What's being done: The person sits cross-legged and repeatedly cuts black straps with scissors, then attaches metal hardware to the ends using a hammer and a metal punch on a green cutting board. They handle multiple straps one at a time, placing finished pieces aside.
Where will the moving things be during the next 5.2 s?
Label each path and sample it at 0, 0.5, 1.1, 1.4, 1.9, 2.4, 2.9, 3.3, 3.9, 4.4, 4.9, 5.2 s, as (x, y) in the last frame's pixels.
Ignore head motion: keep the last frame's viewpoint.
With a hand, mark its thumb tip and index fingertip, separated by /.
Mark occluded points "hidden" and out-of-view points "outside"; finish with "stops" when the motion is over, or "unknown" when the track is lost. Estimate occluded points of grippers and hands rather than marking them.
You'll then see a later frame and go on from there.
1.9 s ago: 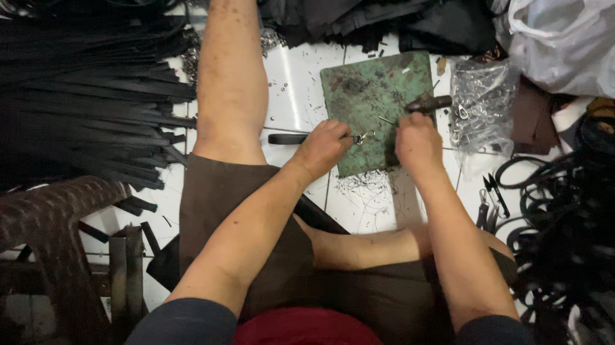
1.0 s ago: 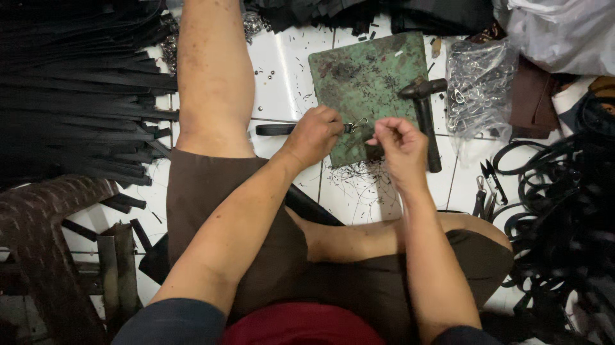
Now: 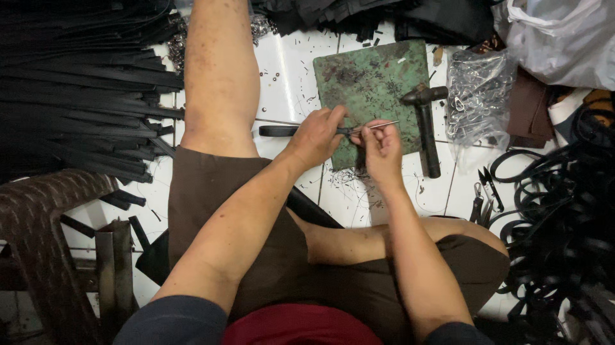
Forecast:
thin metal punch: (377, 127) (398, 117) (395, 128) (389, 126) (378, 124) (366, 127) (366, 127) (367, 127) (357, 127) stops
hammer with dark handle: (427, 124) (427, 124) (427, 124) (427, 124) (427, 124) (427, 124) (427, 124) (427, 124) (427, 124) (427, 120) (405, 153) (402, 149)
left hand: (340, 138)/(344, 119) (341, 139)/(344, 120) (338, 138)/(343, 118) (341, 137)/(343, 119) (339, 137)/(344, 116) (339, 137)/(344, 117) (340, 137)/(343, 119) (339, 137)/(344, 116) (357, 137)/(369, 119) (353, 130)/(359, 129) (349, 137)/(357, 138) (347, 135)/(350, 137)
right hand: (367, 128)/(369, 125) (387, 124)/(429, 95) (394, 120)/(390, 125) (406, 121)/(397, 113) (371, 121)/(368, 121) (360, 124)/(356, 128) (360, 125)/(357, 127) (360, 124)/(357, 127) (351, 133)/(350, 133) (410, 123)/(433, 107) (403, 164)/(401, 144) (405, 164)/(406, 136)

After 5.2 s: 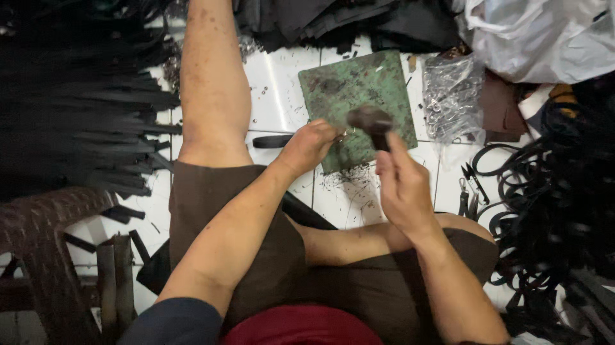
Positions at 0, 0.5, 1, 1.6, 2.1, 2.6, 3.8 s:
black looped strap with metal clasp: (283, 141) (281, 141) (291, 136) (321, 185) (292, 168) outside hidden
thin metal punch: (341, 134) (339, 133) (343, 151) (345, 168) (348, 188) (353, 165) (383, 145)
hammer with dark handle: (381, 144) (408, 124) (411, 140) stops
left hand: (334, 139)/(338, 141) (333, 138)/(336, 130) (332, 145)/(331, 138) (356, 197)/(361, 188) (315, 168)/(337, 161) outside (118, 110)/(118, 95)
right hand: (387, 159)/(385, 133) (406, 130)/(414, 116) (336, 157)/(336, 154) (347, 183)/(349, 203) (344, 192)/(343, 203) (354, 169)/(346, 177) (414, 167)/(420, 157)

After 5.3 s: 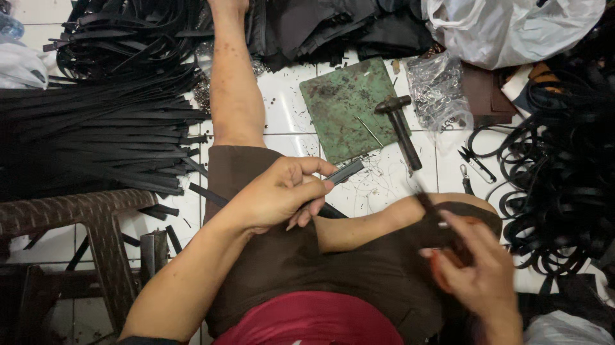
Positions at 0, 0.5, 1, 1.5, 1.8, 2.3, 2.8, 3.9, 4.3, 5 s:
flat black strap: (274, 196) (273, 201) (278, 200) (276, 197) (290, 201) (287, 207) (287, 208) (284, 204) (343, 190) (283, 181)
orange-handled scissors: (442, 233) (399, 221) (412, 220) (423, 224) (411, 236) (383, 246) (384, 246) (478, 248) (502, 248) (502, 248)
left hand: (333, 185)/(338, 181) (332, 188)/(341, 185) (329, 194)/(343, 187) (328, 181)/(351, 179) (338, 192)/(335, 197) (343, 197)/(358, 186) (345, 199)/(361, 191) (343, 200)/(342, 187) (417, 189)/(424, 181) (332, 166)/(338, 160)
right hand: (434, 252)/(442, 214) (393, 246)/(400, 206) (401, 247)/(411, 208) (419, 244)/(421, 213) (414, 265)/(392, 233) (394, 271)/(363, 246) (398, 274)/(361, 250) (493, 233)/(492, 230) (444, 183)/(440, 157) (434, 129)/(438, 124)

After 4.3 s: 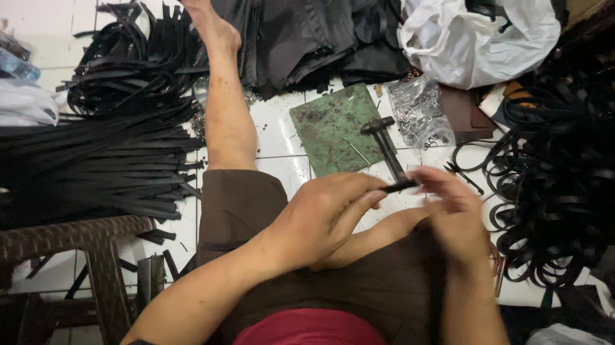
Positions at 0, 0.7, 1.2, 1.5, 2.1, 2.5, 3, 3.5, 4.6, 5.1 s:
flat black strap: (322, 206) (268, 200) (261, 205) (260, 208) (264, 206) (258, 213) (260, 230) (249, 236) (254, 228) (244, 171)
small metal swivel clasp: hidden (429, 143) (455, 141) (389, 153) (344, 176) (350, 175) (352, 189) (326, 223) (341, 208) (346, 162)
left hand: (379, 200)/(388, 194) (313, 184)/(320, 179) (312, 180)/(319, 176) (316, 186)/(325, 180) (320, 186)/(330, 181) (314, 192)/(322, 190) (317, 211)/(327, 208) (322, 214)/(317, 221) (312, 215)/(318, 219) (169, 183)/(173, 176)
right hand: (420, 196)/(416, 172) (421, 147)/(426, 142) (442, 141)/(444, 137) (382, 154)/(384, 142) (347, 178)/(349, 168) (353, 179)/(353, 172) (348, 186)/(346, 186) (335, 211)/(323, 212) (335, 209)/(334, 212) (333, 161)/(338, 167)

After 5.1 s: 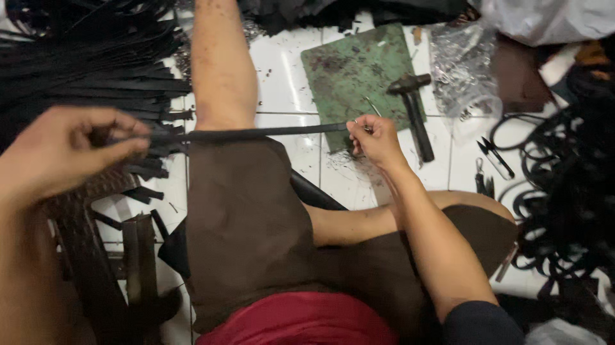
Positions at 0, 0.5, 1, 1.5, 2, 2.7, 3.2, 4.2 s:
flat black strap: (240, 133) (298, 124) (277, 135) (275, 135) (275, 134) (275, 135) (274, 134) (269, 132)
small metal swivel clasp: (363, 127) (352, 119) (352, 118) (352, 120) (355, 118) (354, 120) (356, 118) (357, 113)
left hand: (143, 148)/(150, 137) (325, 113)/(328, 110) (330, 125)/(330, 121) (327, 120)/(332, 117) (331, 121)/(332, 118) (330, 122)/(331, 119) (327, 122)/(330, 118) (336, 115)/(337, 116)
right hand: (348, 124)/(353, 132) (342, 122)/(345, 125) (339, 118)/(345, 121) (349, 123)/(344, 122) (351, 119)/(354, 118) (347, 124)/(347, 119) (348, 122)/(350, 119) (349, 117)/(354, 113)

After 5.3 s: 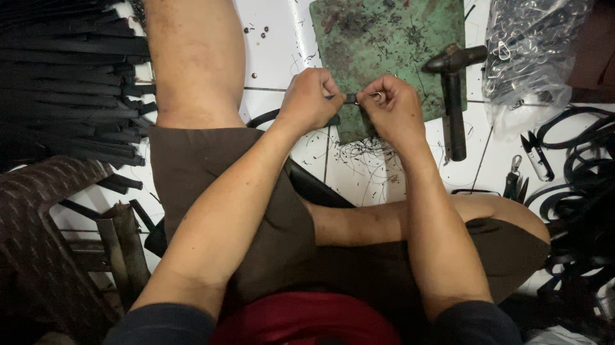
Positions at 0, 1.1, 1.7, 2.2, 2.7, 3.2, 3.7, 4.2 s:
flat black strap: (262, 118) (253, 119) (270, 107) (265, 110) (265, 113) (261, 114) (259, 119) (265, 120)
left hand: (340, 99)/(336, 98) (321, 126)/(314, 114) (313, 173)/(313, 169) (313, 183)/(317, 183) (319, 161)/(328, 159) (328, 61)/(343, 57) (336, 102)/(337, 96) (342, 102)/(343, 99)

